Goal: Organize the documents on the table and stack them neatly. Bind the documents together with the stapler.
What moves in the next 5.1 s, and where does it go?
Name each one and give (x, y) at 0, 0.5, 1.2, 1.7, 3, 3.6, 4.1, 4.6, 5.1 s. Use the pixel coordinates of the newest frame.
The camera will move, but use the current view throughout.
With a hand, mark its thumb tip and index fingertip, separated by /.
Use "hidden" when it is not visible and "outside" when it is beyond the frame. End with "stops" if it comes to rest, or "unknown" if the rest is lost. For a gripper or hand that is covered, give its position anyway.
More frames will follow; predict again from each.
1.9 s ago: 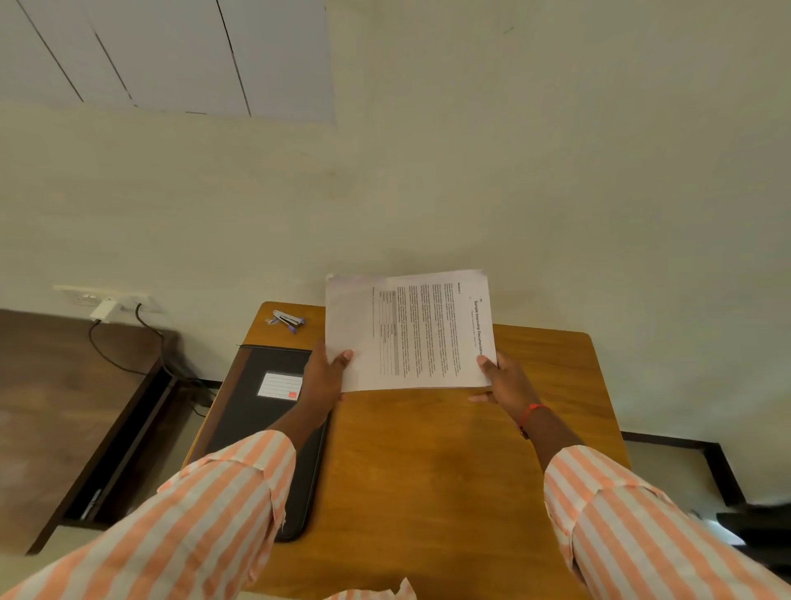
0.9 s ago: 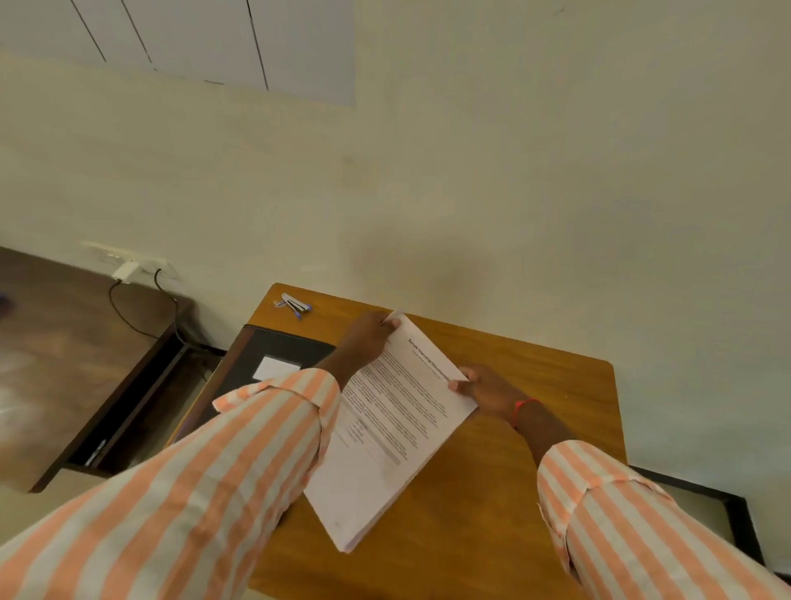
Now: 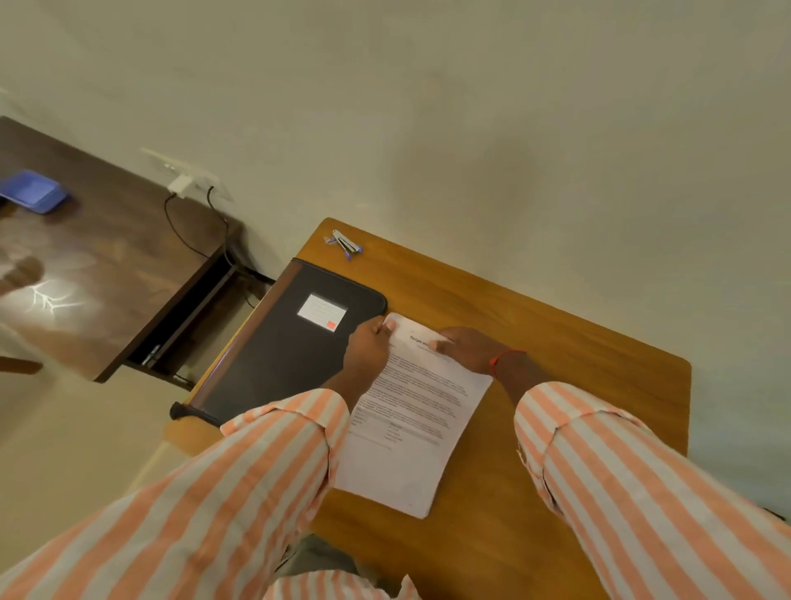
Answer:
stack of printed white documents: (398, 414) (348, 355) (336, 337) (337, 347) (428, 406) (419, 405) stops
small blue and silver stapler: (346, 244) (346, 244) (350, 251) (366, 259) (495, 332) (486, 343) (486, 354) stops
left hand: (392, 319)/(400, 331) (347, 281)/(354, 295) (336, 273)/(339, 282) (346, 278)/(344, 288) (449, 318)/(444, 338) (467, 332)/(468, 334) (472, 338)/(465, 338) (471, 343)/(469, 340) (464, 347)/(462, 346)
right hand: (430, 342)/(437, 356) (375, 259)/(370, 257) (350, 248)/(350, 239) (370, 268)/(369, 263) (482, 343)/(487, 323) (474, 350)/(484, 334) (475, 359)/(490, 353) (476, 360)/(479, 349) (474, 360)/(488, 358)

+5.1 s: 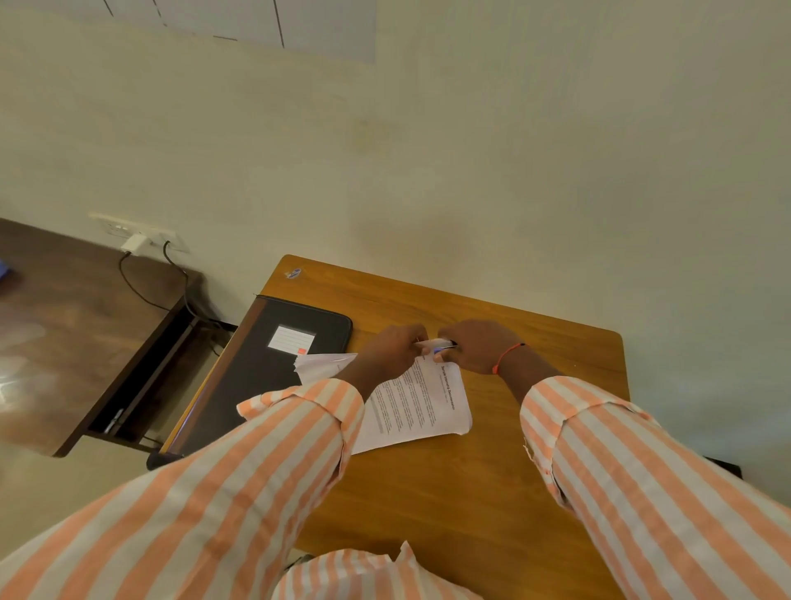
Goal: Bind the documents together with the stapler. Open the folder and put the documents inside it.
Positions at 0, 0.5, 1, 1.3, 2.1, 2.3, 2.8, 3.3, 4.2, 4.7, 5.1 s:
stack of printed white documents: (388, 398) (404, 392) (380, 376) (398, 430) stops
small blue and silver stapler: (442, 348) (432, 319) (399, 327) (381, 327) (308, 268) (308, 268) (299, 269) stops
black zippered folder: (263, 377) (263, 377) (263, 377) (263, 377) (263, 377) (263, 377) (277, 387) (278, 392) (324, 331) (344, 327) (337, 332)
left hand: (424, 345)/(423, 345) (384, 340)/(387, 327) (374, 344)/(380, 338) (368, 344)/(370, 320) (296, 275)/(301, 261) (299, 277)/(299, 261) (273, 334)/(257, 313) (248, 351)/(231, 353) (263, 285)/(272, 298) (288, 254)/(295, 245) (310, 239)/(316, 233)
right hand: (434, 355)/(446, 351) (430, 330)/(431, 316) (405, 341)/(405, 332) (382, 339)/(384, 326) (324, 273)/(322, 269) (325, 279)/(326, 263) (331, 330)/(344, 314) (322, 364)/(343, 358) (376, 318)/(377, 315) (397, 317)/(408, 306) (345, 201)/(315, 181)

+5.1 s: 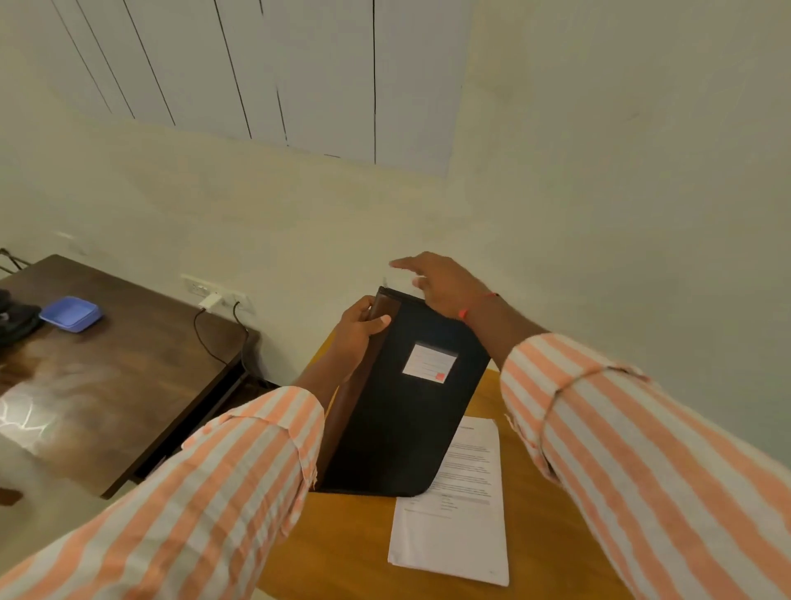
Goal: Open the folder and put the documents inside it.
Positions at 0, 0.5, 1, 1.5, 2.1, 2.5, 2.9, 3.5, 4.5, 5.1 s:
black zippered folder: (402, 396) (407, 400) (412, 402) (418, 405) (429, 413) (419, 414) (413, 432) (418, 430) (425, 436) (425, 433)
left hand: (385, 310)/(388, 306) (393, 298)/(399, 303) (389, 298)/(399, 310) (398, 298)/(407, 310) (423, 301)/(431, 313) (421, 309)/(418, 303) (411, 327)/(406, 324) (416, 325)/(412, 322) (419, 333)/(419, 328) (417, 332)/(419, 325)
right hand: (419, 282)/(395, 264) (408, 286)/(403, 294) (404, 293)/(400, 294) (438, 299)/(421, 294) (448, 301)/(435, 297) (440, 296)/(433, 299) (452, 321)/(434, 319) (450, 334)/(445, 328) (462, 326)/(448, 331) (458, 319)/(444, 322)

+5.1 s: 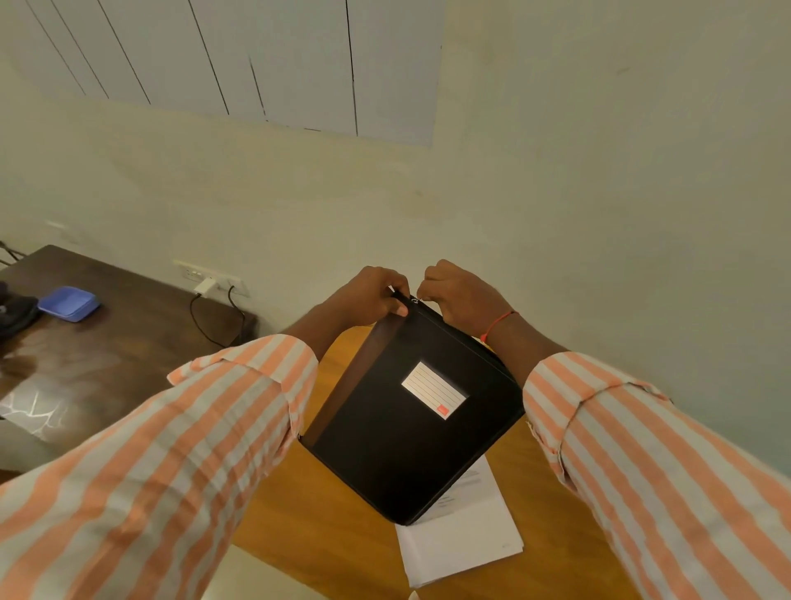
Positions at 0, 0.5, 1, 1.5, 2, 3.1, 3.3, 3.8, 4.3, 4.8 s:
black zippered folder: (408, 408) (393, 406) (389, 408) (398, 416) (401, 433) (395, 443) (395, 444) (399, 446) (399, 440) (399, 434)
left hand: (402, 309)/(404, 302) (394, 320)/(388, 302) (421, 332)/(408, 318) (400, 322)/(387, 316) (424, 344)/(413, 340) (452, 427)/(455, 392) (453, 421)/(458, 390) (459, 398)/(470, 381) (454, 392)/(475, 383) (448, 436)/(467, 437)
right hand: (443, 294)/(429, 298) (459, 316)/(449, 322) (452, 320)/(449, 324) (484, 352)/(482, 357) (489, 392)/(478, 387) (477, 397)/(474, 405) (478, 405)/(474, 409) (478, 404)/(474, 406) (470, 460)/(462, 461) (465, 513)/(456, 514)

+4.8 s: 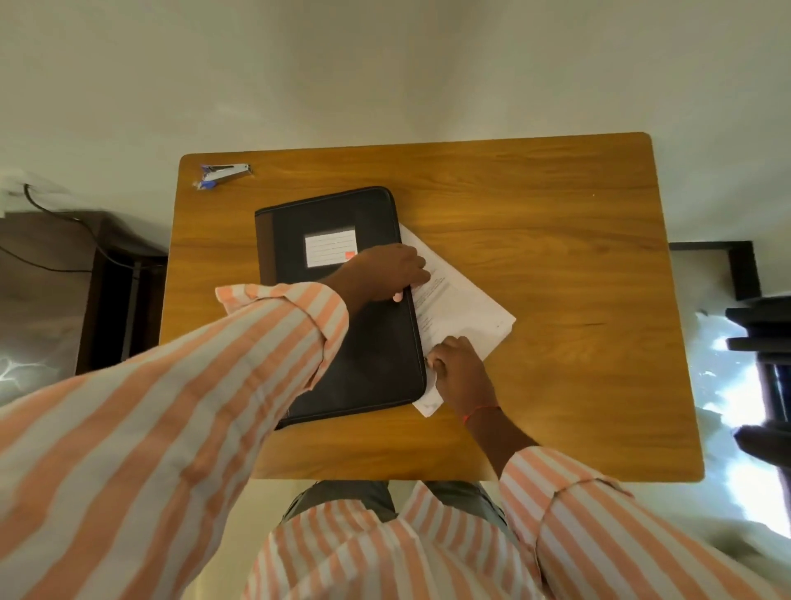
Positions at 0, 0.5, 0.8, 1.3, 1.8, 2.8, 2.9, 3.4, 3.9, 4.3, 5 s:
stack of printed white documents: (445, 315) (445, 315) (445, 315) (445, 315) (445, 315) (445, 315) (445, 315) (445, 315) (445, 315) (445, 315) (454, 386)
black zippered folder: (340, 307) (354, 293) (353, 292) (358, 297) (361, 290) (302, 355) (299, 353) (295, 323) (325, 290) (327, 289) (320, 292)
left hand: (398, 285)/(421, 277) (431, 328)/(444, 315) (445, 299)/(444, 286) (444, 256)/(440, 248) (452, 258)/(455, 246) (216, 380)/(177, 335) (171, 395)/(148, 367) (133, 377)/(131, 364) (196, 320)/(168, 319) (257, 332)/(201, 306) (384, 357)/(363, 313)
right hand: (438, 357)/(430, 361) (457, 341)/(453, 339) (476, 337)/(469, 337) (445, 373)/(441, 376) (440, 373)/(440, 371) (441, 321)/(457, 298) (443, 315)/(460, 294) (453, 304)/(456, 288) (453, 297)/(489, 288) (447, 309)/(485, 292) (483, 306)/(488, 288)

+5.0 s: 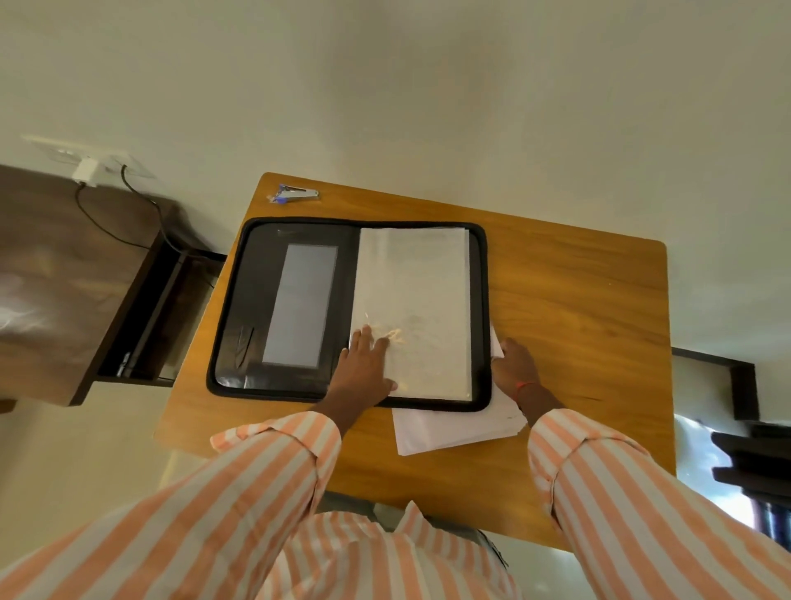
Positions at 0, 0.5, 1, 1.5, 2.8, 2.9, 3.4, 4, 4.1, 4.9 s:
stack of printed white documents: (457, 423) (452, 424) (524, 335) (568, 245) (429, 305) (438, 311) (450, 328) (437, 422) (439, 427) (456, 384)
black zippered folder: (352, 312) (353, 314) (352, 311) (352, 311) (352, 311) (352, 311) (352, 313) (375, 354) (378, 359) (383, 368)
left hand: (397, 383)/(387, 338) (398, 382)/(385, 336) (394, 388)/(385, 339) (478, 229)/(435, 215) (404, 279)/(401, 275) (408, 279)/(396, 291) (374, 340)/(347, 286) (388, 366)/(380, 317) (400, 355)/(376, 322) (444, 340)/(444, 341)
right hand: (496, 357)/(502, 342) (492, 354)/(498, 350) (572, 339)/(572, 326) (627, 271)/(621, 259) (463, 290)/(463, 268) (470, 298)/(469, 280) (480, 312)/(481, 306) (476, 420)/(479, 411) (478, 424)/(482, 413) (523, 364)/(517, 347)

